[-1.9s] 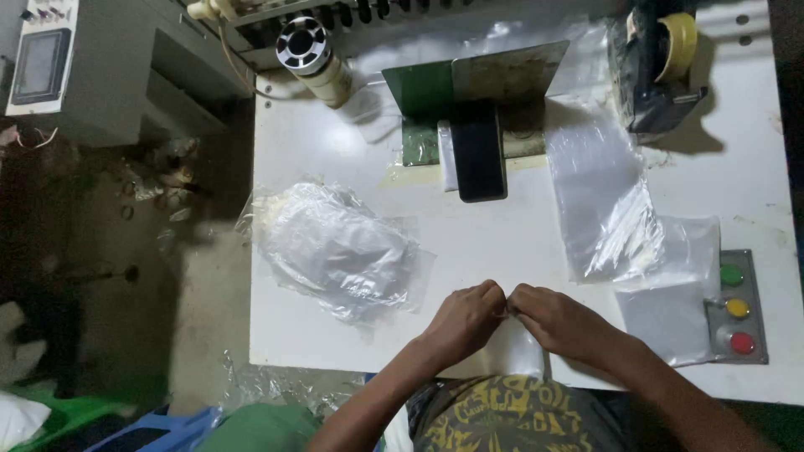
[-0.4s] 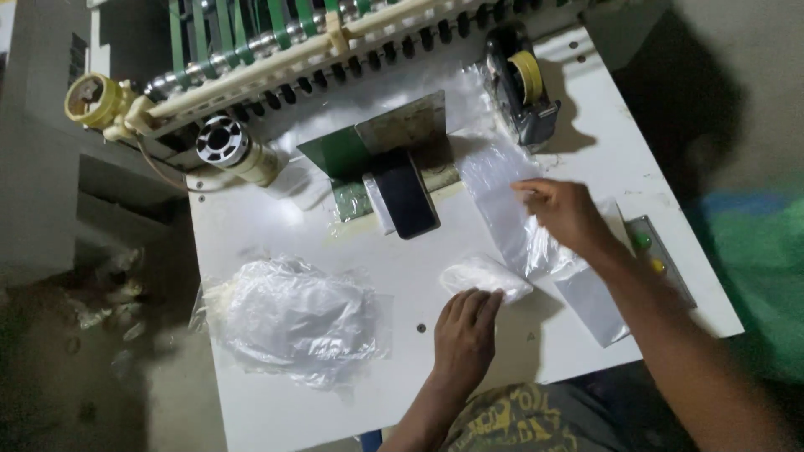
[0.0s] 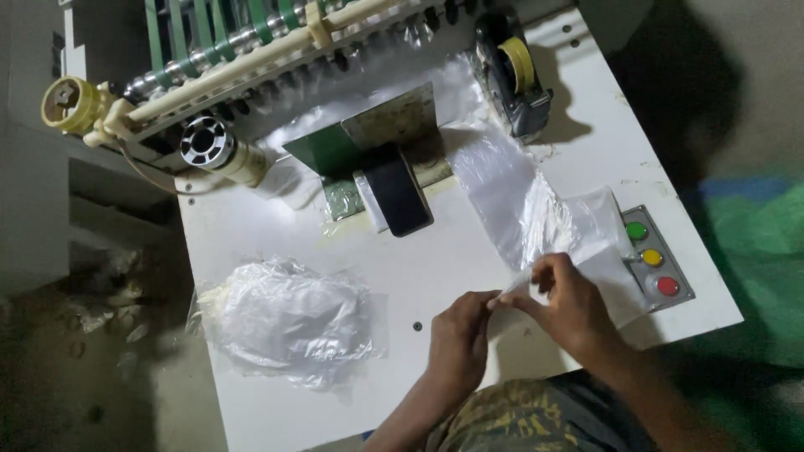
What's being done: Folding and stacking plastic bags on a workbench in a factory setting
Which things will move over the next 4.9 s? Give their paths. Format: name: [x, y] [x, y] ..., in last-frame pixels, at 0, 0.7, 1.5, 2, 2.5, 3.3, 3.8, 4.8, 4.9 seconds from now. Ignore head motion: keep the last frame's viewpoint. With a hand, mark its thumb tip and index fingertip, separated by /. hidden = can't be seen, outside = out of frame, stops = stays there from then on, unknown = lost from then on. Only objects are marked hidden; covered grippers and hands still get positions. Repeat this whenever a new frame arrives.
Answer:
folded plastic bag packet: [515, 314] [520, 262] stops
stack of clear plastic bags: [515, 201] [512, 201] [506, 404] [462, 410] [456, 312] [449, 286] [492, 262] [448, 319] [446, 323]
single clear plastic bag: hidden hidden hidden hidden hidden [336, 325] [403, 317] [456, 313] [452, 317]
left hand: [485, 315]/[500, 288] [473, 219]/[455, 215] [460, 411]/[470, 425] [444, 446]/[432, 386] [430, 330]/[429, 318] [319, 324]/[325, 319] [390, 344]/[403, 329] [445, 333]/[421, 297] [444, 336]/[422, 299]
right hand: [511, 297]/[534, 274] [502, 194]/[505, 177] [547, 396]/[537, 383] [482, 392]/[466, 405] [469, 318]/[470, 309] [446, 295]/[429, 272] [487, 282]/[491, 265] [448, 310]/[451, 301] [450, 307]/[453, 330]

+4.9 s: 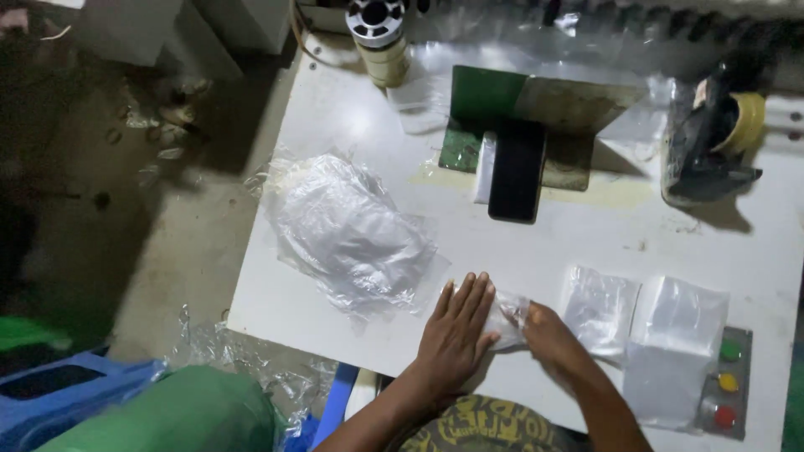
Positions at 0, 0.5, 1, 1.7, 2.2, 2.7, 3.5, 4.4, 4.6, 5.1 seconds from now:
folded plastic bag packet: [663, 383] [663, 383] [663, 383] [663, 383] [663, 383] [663, 383] [663, 383] [706, 335] [723, 324] [723, 324]
stack of clear plastic bags: [500, 320] [510, 303] [509, 327] [535, 359] [534, 299] [547, 303] [595, 368] [597, 368] [597, 368] [617, 342]
single clear plastic bag: [511, 319] [519, 299] [512, 311] hidden hidden hidden hidden hidden hidden hidden
left hand: [498, 333]/[493, 286] [498, 319]/[494, 275] [497, 323]/[497, 288] [520, 331]/[523, 320] [502, 328]/[535, 318] [523, 332]/[543, 322] [594, 328]/[600, 284] [672, 331]/[669, 319] [638, 296]/[654, 290] [633, 351]/[640, 347]
right hand: [511, 308]/[499, 330] [486, 344]/[497, 292] [520, 320]/[517, 288] [532, 332]/[536, 321] [759, 127]/[712, 157] [685, 211]/[681, 213] [722, 208]/[768, 197] [788, 228]/[775, 220] outside [626, 356]/[637, 358]

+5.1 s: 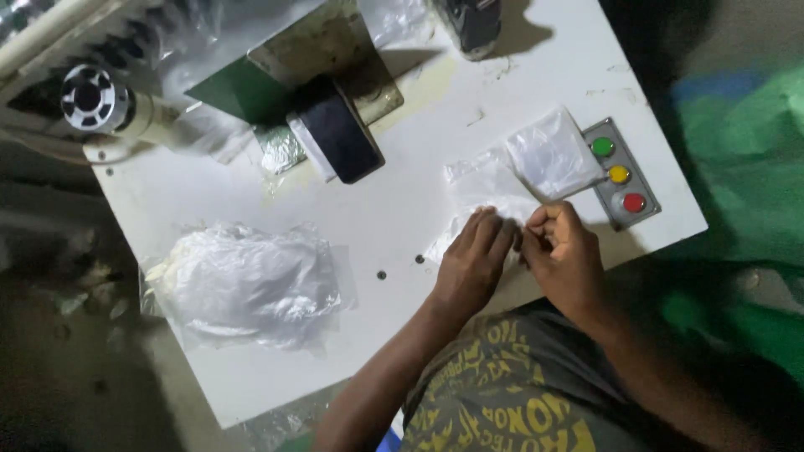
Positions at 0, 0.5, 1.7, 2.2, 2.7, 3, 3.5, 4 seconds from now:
folded plastic bag packet: [553, 153] [553, 153] [557, 209] hidden hidden hidden hidden hidden
stack of clear plastic bags: [492, 232] [480, 253] hidden hidden hidden hidden hidden hidden
stack of clear plastic bags: hidden hidden hidden hidden [121, 116] [121, 116] [212, 62] [96, 177]
stack of clear plastic bags: hidden hidden hidden hidden [377, 2] [377, 2] outside [479, 81]
left hand: [510, 231]/[513, 223] [440, 252]/[436, 231] [531, 226]/[492, 202] unknown
right hand: [526, 229]/[534, 224] [483, 252]/[496, 227] [546, 212]/[551, 185] unknown

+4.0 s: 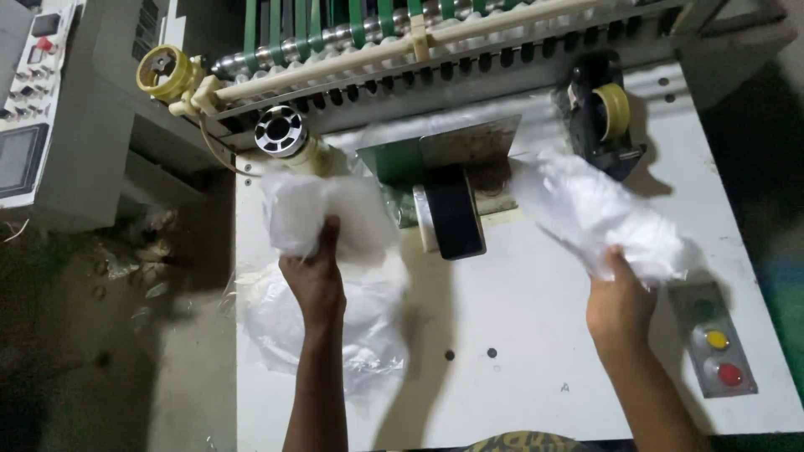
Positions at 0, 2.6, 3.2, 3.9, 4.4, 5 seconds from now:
stack of clear plastic bags: [324, 216] [495, 315] [518, 378] [440, 451] [472, 370] [496, 351]
stack of clear plastic bags: [603, 216] hidden [586, 250] stops
left hand: [342, 211]/[325, 212] outside [474, 381]/[478, 349] [456, 451]/outside [448, 357]/[434, 326] [394, 334]/[390, 315]
right hand: [612, 242]/[630, 235] [525, 293]/[507, 279] [555, 374]/[547, 325] outside/[488, 445] [512, 362]/[514, 353] [525, 351]/[520, 333]

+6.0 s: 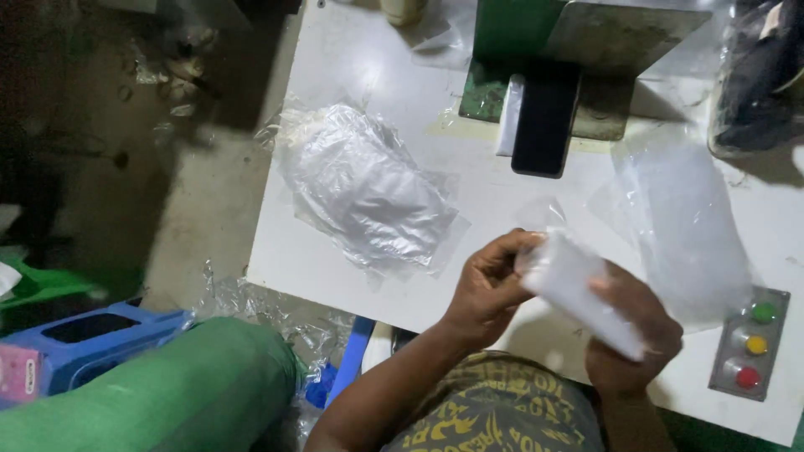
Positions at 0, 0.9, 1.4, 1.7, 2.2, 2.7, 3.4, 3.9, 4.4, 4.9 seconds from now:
stack of clear plastic bags: [582, 291] [544, 278] [544, 264] [543, 276] [537, 297] [540, 339] [551, 251] [572, 254] [602, 269] [588, 307]
stack of clear plastic bags: [678, 226] [678, 226] [678, 226] [678, 226] [678, 226] [678, 226] [678, 226] [678, 226] [678, 226] [664, 219]
single clear plastic bag: [540, 239] [563, 279] [583, 259] [552, 270] [544, 280] hidden hidden hidden hidden hidden
left hand: [530, 286]/[543, 247] [540, 288]/[540, 243] [540, 284]/[547, 241] [535, 282]/[538, 237] [532, 288]/[529, 263] [538, 314]/[549, 292] [526, 272]/[558, 265] [550, 278]/[578, 273] [598, 304]/[617, 295] [688, 242]/[628, 227]
right hand: [601, 299]/[577, 282] [561, 276]/[553, 267] [528, 296]/[540, 258] [542, 287]/[556, 244] [548, 292]/[547, 264] [551, 323]/[551, 312] outside/[780, 112] [766, 149]/[751, 160] [609, 313]/[627, 316] [690, 204]/[724, 194]

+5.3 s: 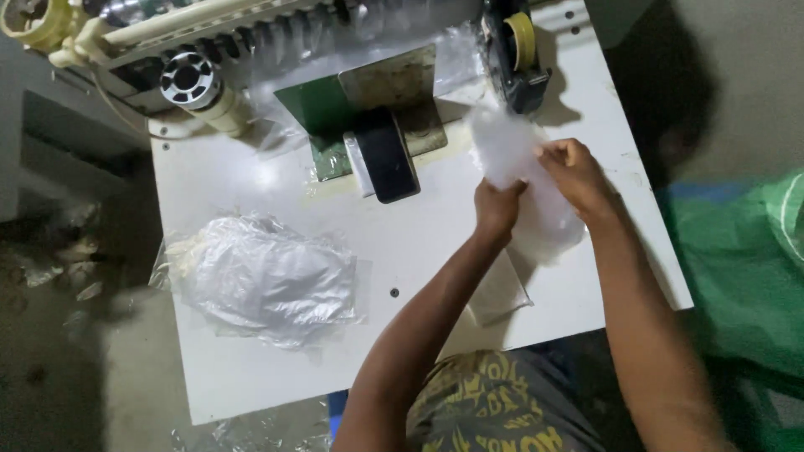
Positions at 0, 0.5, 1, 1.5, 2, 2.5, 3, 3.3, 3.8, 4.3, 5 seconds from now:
stack of clear plastic bags: [525, 182] [490, 170] [453, 253] [463, 342] [452, 365] [440, 289] [452, 300] [482, 241] [456, 246] [448, 261] [445, 268]
single clear plastic bag: hidden hidden hidden hidden hidden hidden hidden [322, 282] [397, 291] [396, 241] [450, 262]
left hand: [532, 176]/[507, 175] [487, 203]/[477, 184] [445, 308]/[441, 294] [420, 372]/[414, 407] [432, 375]/[423, 338] [407, 298]/[394, 275] [324, 279]/[313, 279] [308, 289]/[317, 286] [384, 306]/[392, 296] [422, 271]/[425, 263] [441, 273]/[425, 239]
right hand: [541, 150]/[551, 148] [496, 215]/[489, 179] [432, 295]/[428, 279] [487, 351]/[476, 343] [474, 343]/[447, 357] [461, 299]/[457, 279] [456, 309]/[448, 286] [470, 251]/[472, 241] [462, 262]/[452, 257] [442, 270]/[447, 248] [454, 255]/[448, 253]

